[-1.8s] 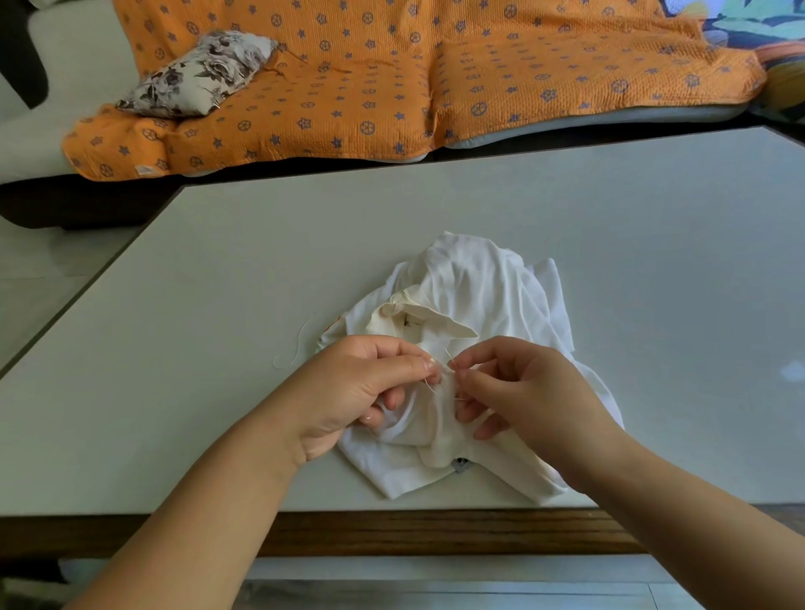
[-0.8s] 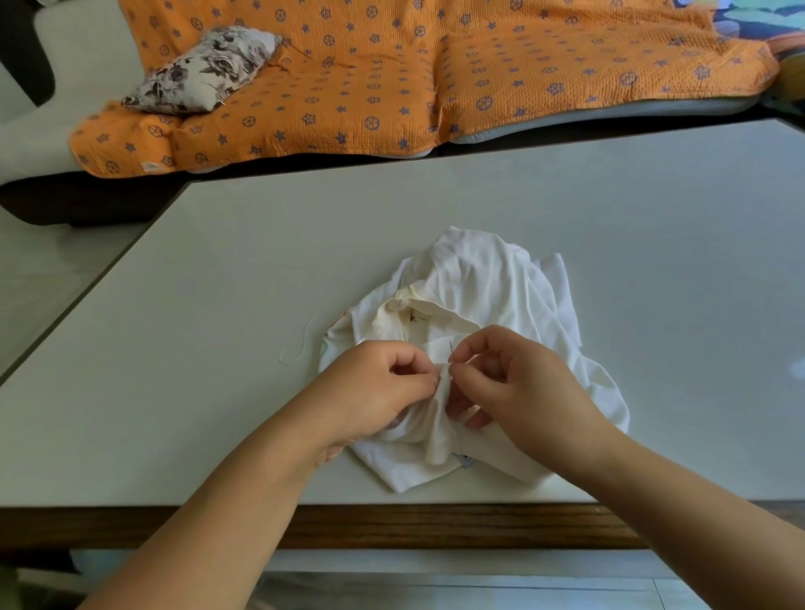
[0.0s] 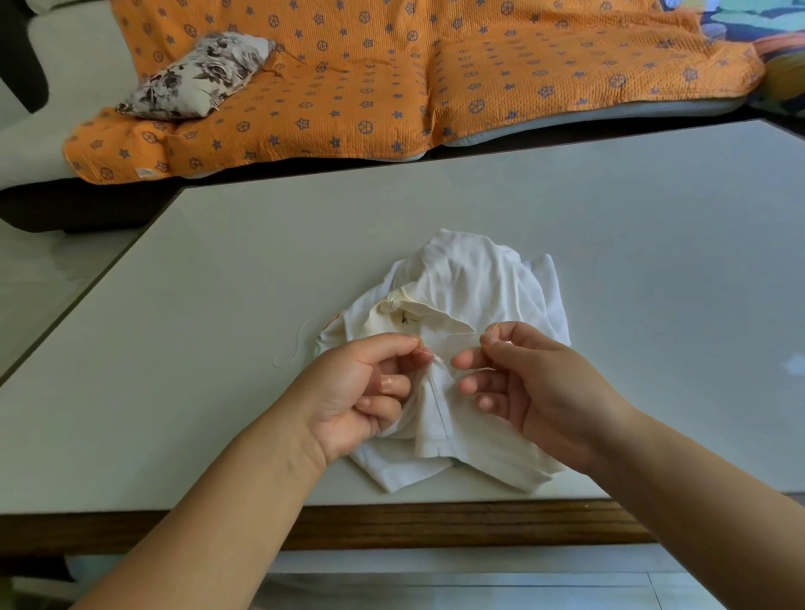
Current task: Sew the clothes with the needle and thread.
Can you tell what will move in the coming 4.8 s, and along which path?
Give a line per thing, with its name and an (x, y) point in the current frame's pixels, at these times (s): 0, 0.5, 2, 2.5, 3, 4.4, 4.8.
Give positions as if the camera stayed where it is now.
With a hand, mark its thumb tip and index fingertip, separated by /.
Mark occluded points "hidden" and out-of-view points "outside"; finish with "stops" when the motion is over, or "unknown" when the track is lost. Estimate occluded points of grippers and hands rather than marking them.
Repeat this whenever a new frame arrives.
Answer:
sewing needle with white thread: (479, 343) (481, 346) (488, 347) (494, 335) (535, 301) (449, 352) (433, 369)
left hand: (424, 348)/(430, 357) (424, 349)/(422, 355) (438, 380)/(439, 356) (440, 386)/(441, 351) (437, 395)/(460, 356) (431, 367)/(436, 367) (425, 351)/(430, 354)
right hand: (481, 336)/(481, 339) (484, 342)/(486, 344) (489, 342)/(488, 343) (499, 328)/(500, 335) (533, 301)/(540, 302) (458, 351)/(454, 356) (449, 375)/(431, 377)

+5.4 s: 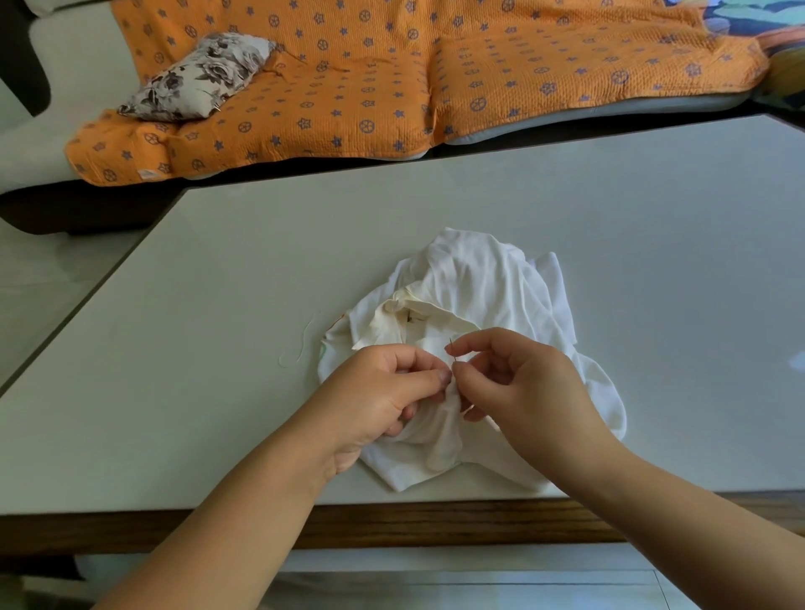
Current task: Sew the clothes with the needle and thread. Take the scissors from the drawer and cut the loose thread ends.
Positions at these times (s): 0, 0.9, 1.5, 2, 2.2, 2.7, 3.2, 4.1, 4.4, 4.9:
white shirt: (463, 333) (459, 343) (460, 354) (466, 356) (468, 358) (473, 358) (476, 354) (467, 363) stops
sewing needle with white thread: (453, 352) (485, 350) (516, 321) (540, 299) (542, 293) hidden hidden hidden hidden hidden
white table drawer: (455, 558) (455, 558) (455, 558) (455, 558) (455, 558) (455, 558) (455, 558) (524, 564) outside outside
left hand: (443, 374)/(450, 381) (438, 386)/(460, 372) (439, 391)/(450, 391) (464, 392)/(462, 398) (467, 385)/(467, 399) (467, 387)/(470, 399) (477, 387)/(478, 390) (469, 391)/(474, 391) stops
right hand: (458, 368)/(449, 360) (486, 344)/(487, 345) (517, 318)/(524, 315) (542, 297)/(545, 294) (545, 289)/(541, 283) (601, 299)/(579, 290) (517, 555)/(475, 567) outside/(491, 581) outside (519, 589)/(490, 573)

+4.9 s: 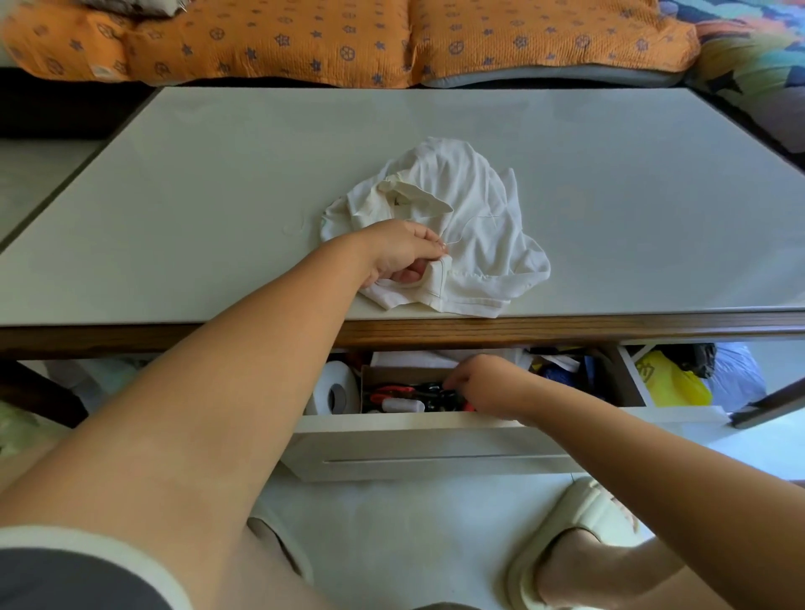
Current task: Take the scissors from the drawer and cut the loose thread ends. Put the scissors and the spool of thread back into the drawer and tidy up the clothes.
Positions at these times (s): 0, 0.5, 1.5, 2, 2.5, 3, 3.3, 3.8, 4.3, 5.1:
black-handled scissors: (434, 396) (429, 408) (491, 353) (497, 267) (489, 261) (485, 259) (481, 260) (468, 377) (439, 409) (450, 390)
left hand: (443, 250)/(448, 252) (442, 248)/(444, 249) (443, 238)/(445, 247) (436, 224)/(442, 236) (439, 225)/(443, 238) (440, 230)/(445, 242) (439, 230)/(443, 243) (434, 233)/(439, 237) stops
right hand: (467, 387)/(446, 387) (443, 403)/(444, 398) (509, 370)/(522, 366) (496, 295)/(523, 290) (489, 284)/(518, 282) (486, 281)/(519, 276) (482, 282)/(519, 276) (473, 399)/(491, 402) (449, 421)/(456, 408) (495, 239)/(491, 249)

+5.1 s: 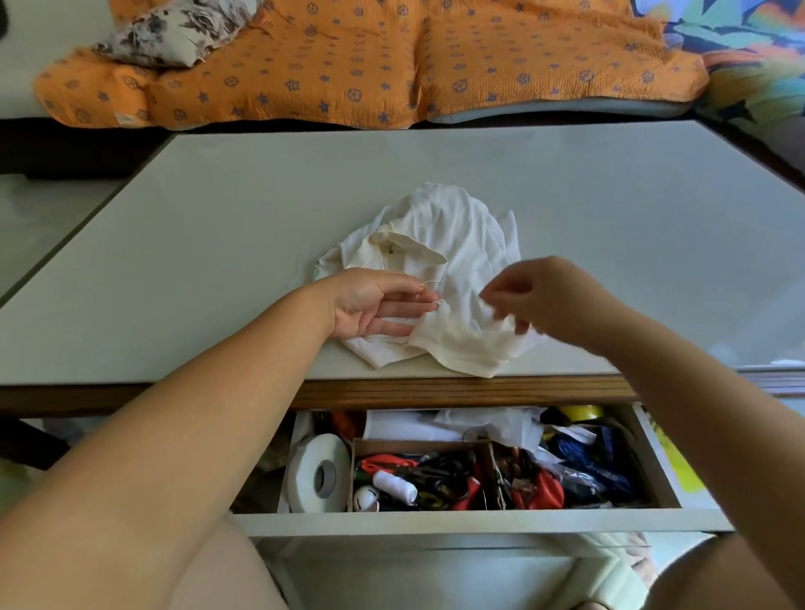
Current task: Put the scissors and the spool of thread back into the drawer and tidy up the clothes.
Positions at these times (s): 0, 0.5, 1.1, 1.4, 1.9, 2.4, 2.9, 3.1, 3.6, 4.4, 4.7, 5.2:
sewing needle with white thread: hidden (482, 270) (473, 264) (478, 275) (481, 329) (478, 336) (484, 314) (469, 318) (446, 313) (445, 323) (448, 320) (458, 347)
spool of white thread: (395, 487) (395, 487) (395, 487) (395, 487) (395, 487) (397, 473) (412, 468) (420, 392) (420, 355) (428, 347) (428, 343) (425, 352)
left hand: (422, 287)/(432, 293) (423, 287)/(430, 290) (426, 295)/(431, 297) (428, 293)/(423, 285) (400, 443)/(416, 446) (417, 479)/(387, 466) (433, 455)/(410, 460) (423, 397)/(424, 385) (418, 363)/(420, 348) (420, 364)/(426, 340) (419, 356)/(426, 335) (417, 356)/(431, 337)
right hand: (488, 296)/(484, 305) (489, 265)/(485, 268) (477, 265)/(476, 270) (487, 284)/(481, 285) (490, 327)/(489, 327) (487, 343)/(480, 343) (499, 319)/(485, 319) (484, 320)/(472, 325) (459, 313)/(452, 324) (453, 320)/(446, 329) (455, 320)/(450, 327) (449, 311)/(442, 319)

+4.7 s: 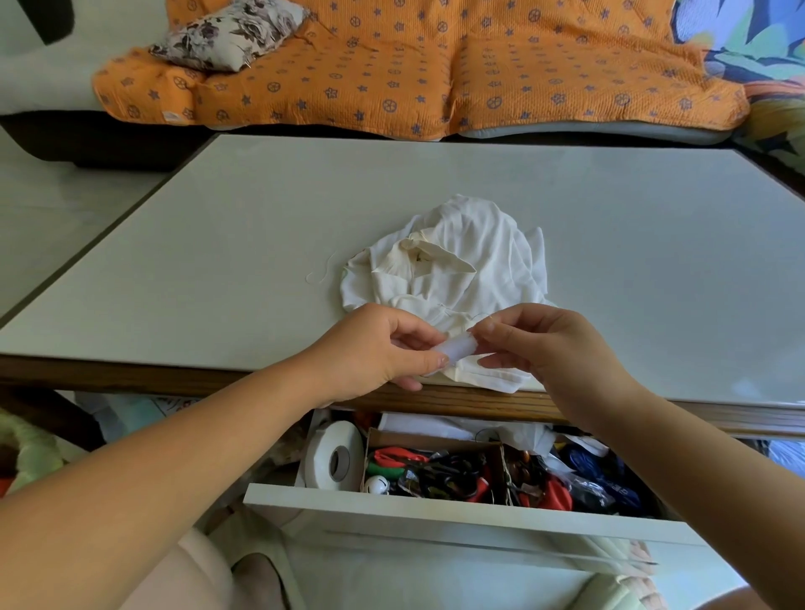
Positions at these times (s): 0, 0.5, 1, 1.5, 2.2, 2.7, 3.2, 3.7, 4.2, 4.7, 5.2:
sewing needle with white thread: (474, 330) (483, 356) (478, 322) (474, 291) hidden hidden hidden hidden hidden hidden hidden
white table drawer: (475, 516) (475, 516) (475, 516) (475, 516) (475, 516) (475, 516) (475, 516) (474, 501) (476, 454) (476, 447) (476, 447)
spool of white thread: (454, 350) (450, 359) (447, 342) (450, 326) (436, 349) (433, 451) (420, 452) (420, 452) hidden hidden hidden
left hand: (444, 362)/(451, 343) (441, 362)/(456, 345) (435, 343)/(448, 343) (438, 324)/(456, 337) (437, 355)/(443, 357) (431, 402)/(439, 404) (418, 379)/(430, 372) (426, 409)/(436, 344) (399, 460)/(426, 362) (440, 347)/(426, 347) (440, 328)/(440, 309)
right hand: (481, 329)/(476, 336) (477, 321)/(469, 328) (485, 341)/(461, 334) (470, 324)/(463, 331) (461, 328)/(447, 362) (435, 456)/(423, 468) (451, 515)/(442, 451) (466, 531)/(451, 395) (466, 461)/(464, 356) (470, 329)/(483, 326) (495, 358)/(506, 347)

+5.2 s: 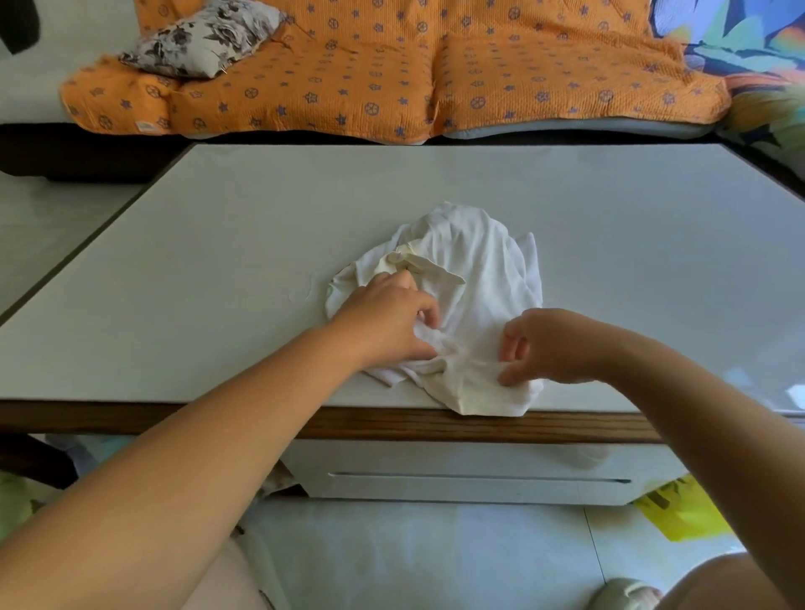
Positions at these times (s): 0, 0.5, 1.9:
left hand: (434, 346)/(433, 326) (433, 287)/(428, 300) (439, 324)/(445, 290)
right hand: (493, 377)/(504, 364) (526, 292)/(527, 300) (494, 333)/(505, 299)

